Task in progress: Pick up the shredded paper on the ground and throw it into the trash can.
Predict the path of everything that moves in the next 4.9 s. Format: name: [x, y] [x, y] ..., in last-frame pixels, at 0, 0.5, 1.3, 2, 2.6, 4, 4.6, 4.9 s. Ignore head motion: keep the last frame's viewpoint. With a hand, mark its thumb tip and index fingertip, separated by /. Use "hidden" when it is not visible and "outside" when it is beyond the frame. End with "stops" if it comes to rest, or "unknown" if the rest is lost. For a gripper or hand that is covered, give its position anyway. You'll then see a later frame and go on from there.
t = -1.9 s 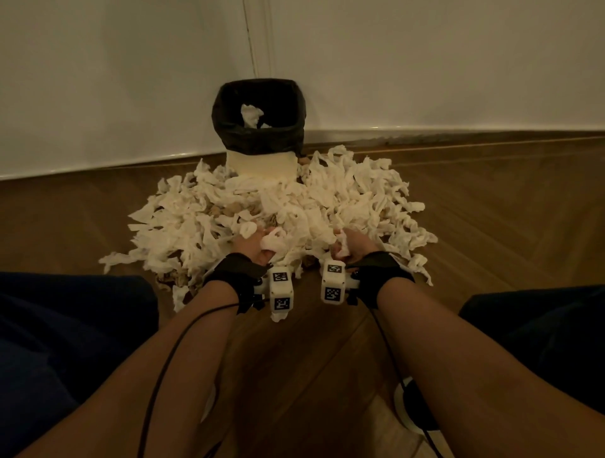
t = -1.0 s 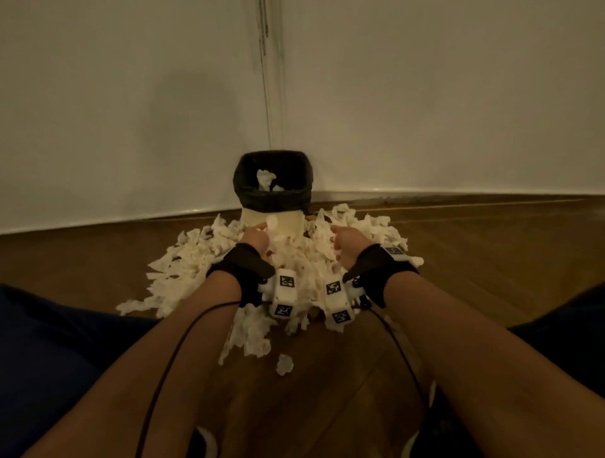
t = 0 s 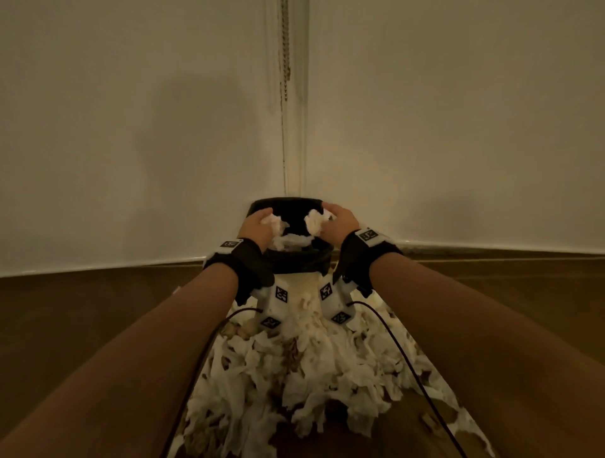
crumpled white paper piece: [260, 440] [260, 440] [260, 440] [275, 441] [269, 421] [273, 263] [273, 213] hidden
small white paper scrap: outside outside outside hidden hidden [310, 269] [306, 214] hidden
left hand: [267, 228]/[271, 211] [270, 250]/[283, 243] [270, 419]/[276, 404] [267, 449]/[266, 438] [262, 414]/[266, 407] [260, 266]/[267, 262] [266, 212]/[267, 207] [279, 223]/[268, 210]
right hand: [316, 222]/[322, 209] [324, 246]/[317, 252] [295, 440]/[295, 430] outside/[276, 451] [289, 449]/[292, 447] [311, 271]/[312, 263] [313, 220]/[309, 216] [325, 232]/[318, 221]

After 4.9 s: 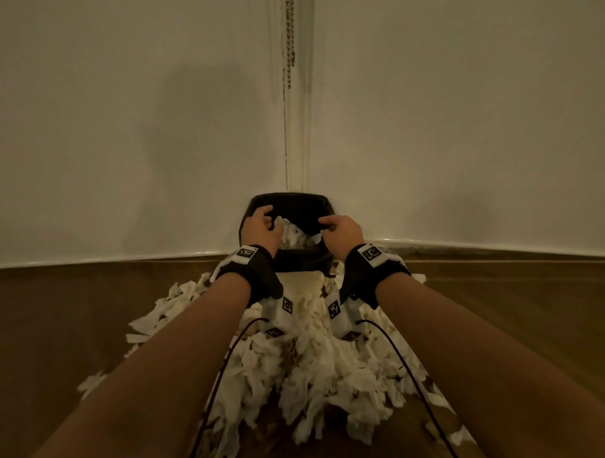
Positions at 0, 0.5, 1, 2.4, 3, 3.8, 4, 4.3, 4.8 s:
small brownish paper scrap: hidden hidden hidden hidden hidden [278, 233] [280, 215] [277, 208] hidden
handful of white paper shreds: hidden hidden [370, 394] [374, 422] [370, 312] [341, 255] [331, 229] hidden hidden
left hand: [281, 219]/[270, 206] [271, 291]/[288, 291] [297, 403]/[290, 386] [279, 407]/[279, 411] [274, 322]/[283, 306] [283, 233]/[283, 223] [287, 216]/[285, 209] [285, 208]/[280, 201] [277, 222]/[282, 214]
right hand: [328, 230]/[321, 218] [348, 285]/[344, 295] [369, 392]/[382, 381] [383, 404]/[370, 406] [370, 302]/[354, 294] [339, 243]/[337, 236] [329, 218]/[318, 221] [352, 185]/[329, 204] [357, 197]/[338, 208]

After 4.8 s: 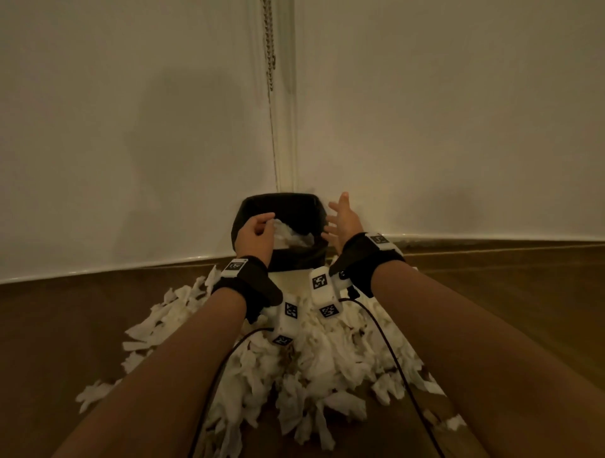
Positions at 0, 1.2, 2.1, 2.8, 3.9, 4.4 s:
small bunch of white paper shreds: hidden hidden [285, 407] [276, 413] [291, 391] [285, 396]
wad of white and brown paper shreds: hidden hidden hidden [362, 427] [340, 424] [360, 375]
left hand: [268, 222]/[273, 214] [302, 411]/[307, 380] [278, 415]/[274, 397] [282, 429]/[279, 421] [283, 391]/[291, 377] [274, 377]/[281, 373]
right hand: [345, 194]/[328, 206] [358, 396]/[350, 390] [309, 435]/[323, 401] [362, 416]/[358, 413] [334, 403]/[328, 406] [355, 352]/[364, 379]

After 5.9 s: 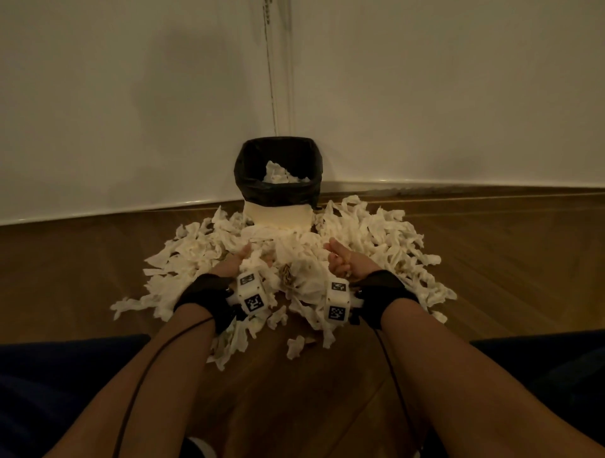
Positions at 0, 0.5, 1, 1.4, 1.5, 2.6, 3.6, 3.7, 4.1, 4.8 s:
small bunch of white paper shreds: [253, 257] [243, 230] [259, 170] [280, 167] [280, 174] hidden hidden hidden hidden hidden
wad of white and brown paper shreds: hidden [333, 222] [315, 160] [301, 165] [298, 175] hidden hidden hidden hidden hidden
left hand: [250, 251]/[247, 263] [222, 203]/[242, 213] [248, 165]/[252, 141] [272, 161]/[266, 146] [273, 163]/[263, 148] [304, 337]/[295, 305] [296, 334]/[294, 333] [295, 328]/[291, 330] [280, 320]/[284, 330] [285, 304]/[279, 308]
right hand: [332, 240]/[325, 248] [346, 202]/[336, 218] [318, 168]/[314, 157] [304, 164]/[307, 146] [305, 165]/[309, 147] [308, 337]/[299, 308] [331, 326]/[325, 324] [334, 323]/[331, 321] [341, 331]/[336, 321] [324, 339]/[346, 319]

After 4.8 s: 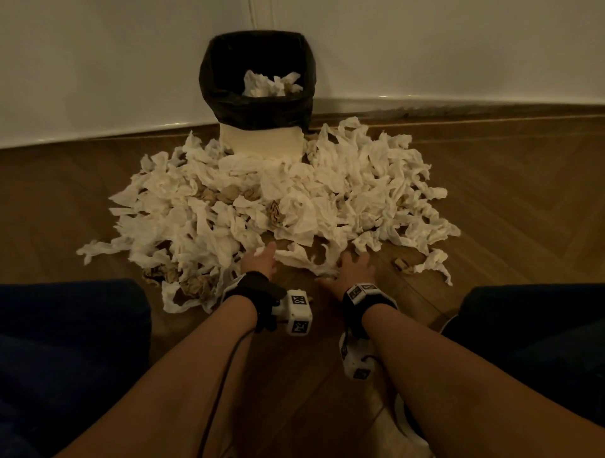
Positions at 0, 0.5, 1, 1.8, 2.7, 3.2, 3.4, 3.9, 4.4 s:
crumpled white paper shreds: [259, 251] [275, 262] [261, 214] [260, 149] [249, 64] hidden hidden hidden hidden
white paper strip bunch: [320, 266] [343, 254] [355, 218] [354, 124] [297, 53] hidden hidden hidden hidden
left hand: [275, 245]/[269, 249] [287, 254]/[275, 236] [261, 199]/[273, 209] [253, 136]/[260, 124] [247, 45]/[252, 44] [258, 77]/[259, 78] [262, 80]/[266, 75] [299, 223]/[304, 221] [312, 298]/[305, 254]
right hand: [318, 280]/[342, 258] [338, 259]/[332, 248] [352, 218]/[343, 198] [345, 116]/[329, 111] [295, 52]/[301, 54] [271, 91]/[273, 86] [291, 72]/[294, 76] [338, 209]/[325, 206] [327, 265]/[320, 246]

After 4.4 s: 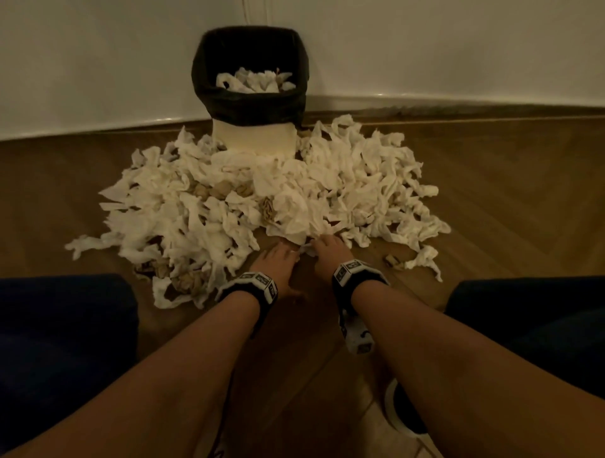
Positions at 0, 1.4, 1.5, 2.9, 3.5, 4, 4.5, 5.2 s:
tiny tan paper scrap: hidden [271, 252] [270, 252] hidden [223, 8] [223, 36] [224, 59] hidden
small clump of white paper: [313, 247] [328, 245] [342, 245] [340, 132] [306, 45] [295, 71] hidden hidden
left hand: [304, 294]/[297, 250] [268, 275]/[283, 261] [268, 274]/[283, 259] [236, 139]/[248, 107] [227, 18]/[230, 29] [205, 37]/[213, 61] [221, 61]/[223, 51] [254, 85]/[249, 93]
right hand: [319, 261]/[312, 242] [329, 246]/[325, 245] [344, 247]/[346, 237] [329, 119]/[324, 123] [306, 8]/[298, 28] [296, 46]/[288, 42] [317, 4]/[295, 30] [256, 75]/[264, 91]

